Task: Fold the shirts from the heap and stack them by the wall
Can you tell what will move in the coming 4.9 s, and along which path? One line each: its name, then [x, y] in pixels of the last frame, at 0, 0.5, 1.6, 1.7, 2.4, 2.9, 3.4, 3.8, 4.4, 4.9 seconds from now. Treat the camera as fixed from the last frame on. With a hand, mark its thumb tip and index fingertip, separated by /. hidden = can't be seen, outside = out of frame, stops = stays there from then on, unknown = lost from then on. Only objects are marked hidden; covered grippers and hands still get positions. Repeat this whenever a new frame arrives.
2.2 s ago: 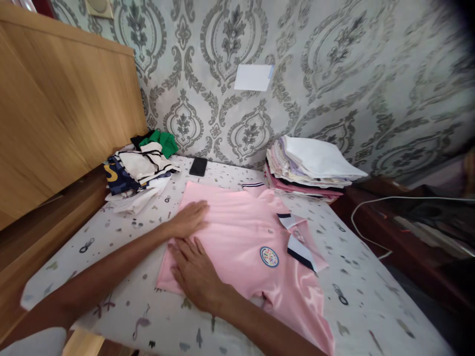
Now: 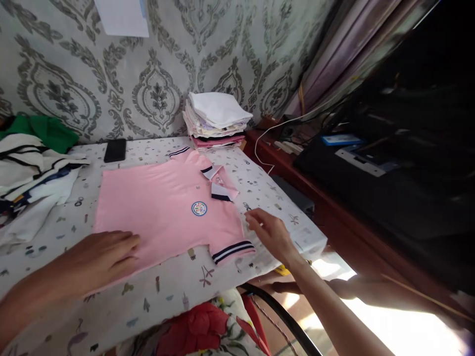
pink polo shirt: [167, 208] [164, 204] [167, 198] [166, 200] [170, 208] [164, 195] [163, 196] [166, 195] [166, 194] [172, 196]
left hand: [133, 257]/[140, 252] [244, 236]/[240, 230] [240, 189]/[238, 191] [241, 190]/[239, 193] [116, 286]/[135, 267] [107, 212]/[108, 214] [105, 223]/[101, 214] [102, 222]/[104, 216] [144, 232]/[148, 210] [115, 178]/[119, 171]
right hand: [245, 218]/[242, 221] [237, 209]/[237, 213] [245, 209]/[246, 215] [246, 210]/[246, 215] [251, 242]/[241, 246] [215, 169]/[214, 168] [229, 198]/[234, 200] [233, 199]/[237, 205] [189, 196]/[186, 185] [193, 152]/[188, 151]

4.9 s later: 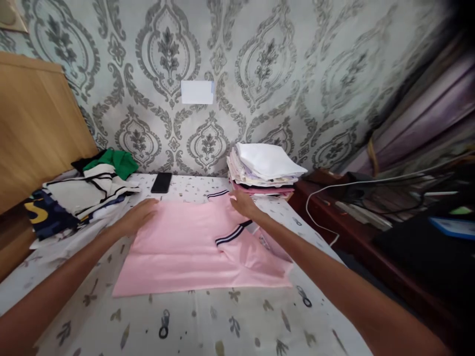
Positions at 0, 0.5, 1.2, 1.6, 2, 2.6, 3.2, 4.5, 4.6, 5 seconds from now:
pink polo shirt: [202, 245] [198, 248] [196, 254] [198, 255] [198, 252] [202, 251] [207, 253] [199, 248] [200, 248] [206, 250]
left hand: [155, 213]/[159, 205] [157, 205]/[156, 206] [143, 233]/[145, 238] [175, 222]/[172, 227] [172, 220]/[172, 223] [140, 211]/[143, 211] [173, 256]/[179, 238] [161, 236]/[159, 218] [154, 225]/[154, 212] [141, 217]/[141, 216]

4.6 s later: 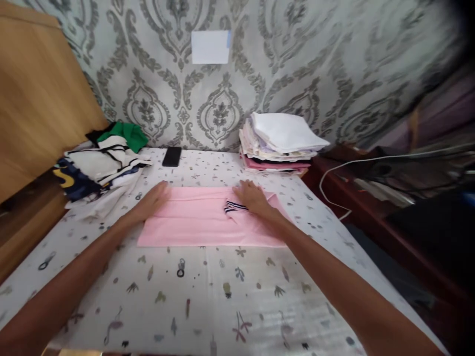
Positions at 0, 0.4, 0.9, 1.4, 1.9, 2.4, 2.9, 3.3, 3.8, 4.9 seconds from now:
pink polo shirt: [210, 216] [216, 216] [216, 214] [235, 217] [238, 216] stops
left hand: [168, 194]/[167, 183] [155, 187]/[155, 187] [157, 187]/[154, 184] [212, 186]/[213, 182] [220, 184]/[219, 186] [220, 197]/[223, 187] [202, 245]/[208, 227] [194, 238]/[203, 228] [181, 246]/[194, 230] [199, 196]/[190, 194]
right hand: [234, 190]/[236, 184] [143, 252]/[150, 237] [156, 231]/[151, 226] [221, 234]/[223, 229] [235, 236]/[232, 223] [204, 253]/[207, 228] [208, 236]/[202, 219] [209, 242]/[200, 227] [206, 248]/[198, 234] [184, 250]/[192, 230]

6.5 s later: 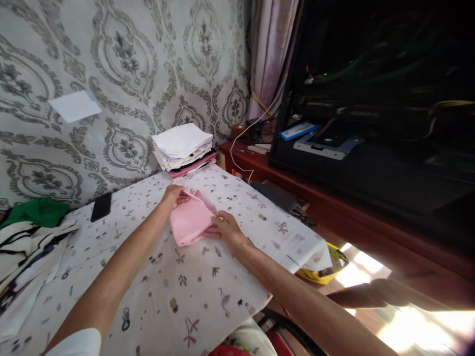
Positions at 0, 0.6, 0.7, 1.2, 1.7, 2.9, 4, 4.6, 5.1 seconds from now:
pink polo shirt: [191, 218] [188, 221] [187, 221] [181, 217] [177, 218] [174, 176] hidden [145, 142] [145, 142]
cream vest with black stripes: [26, 247] [26, 247] [26, 247] [26, 247] [26, 247] [26, 247] [26, 247] [14, 255] outside
right hand: [205, 216]/[213, 218] [208, 220]/[209, 219] [205, 220]/[203, 215] [183, 251]/[183, 224] [184, 251]/[176, 235] [209, 166]/[207, 169] unknown

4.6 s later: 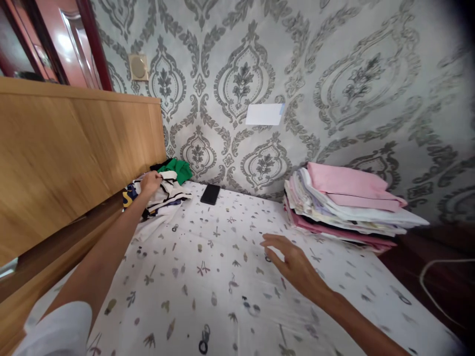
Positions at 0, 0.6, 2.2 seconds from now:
cream vest with black stripes: [162, 189] [152, 190] [308, 296]
left hand: [160, 179]/[161, 179] [183, 185]/[182, 185] [190, 130]/[193, 122]
right hand: [268, 248]/[260, 246] [225, 253]/[222, 231] unknown

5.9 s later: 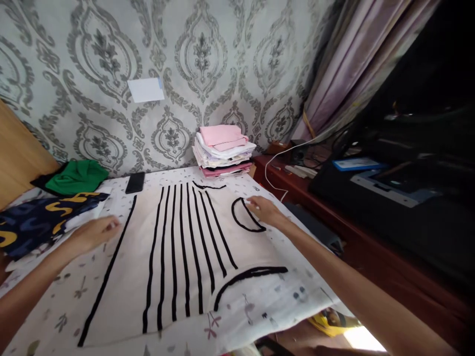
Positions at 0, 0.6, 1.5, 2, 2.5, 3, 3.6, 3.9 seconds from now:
cream vest with black stripes: [186, 255] [191, 252] [193, 249] [193, 248] [186, 264] [182, 264] [186, 258] [187, 258]
left hand: [125, 227]/[119, 233] [158, 191]/[158, 191] [147, 194]/[147, 193] [137, 190]/[139, 190] [128, 222]/[134, 222] [130, 222]/[134, 222] [130, 209]/[130, 211] [153, 217]/[157, 219]
right hand: [249, 204]/[247, 202] [236, 182]/[237, 183] [199, 185]/[200, 183] [196, 184]/[195, 182] [207, 213]/[199, 214] [240, 195]/[234, 195] [219, 199]/[215, 198] [181, 225]/[177, 222]

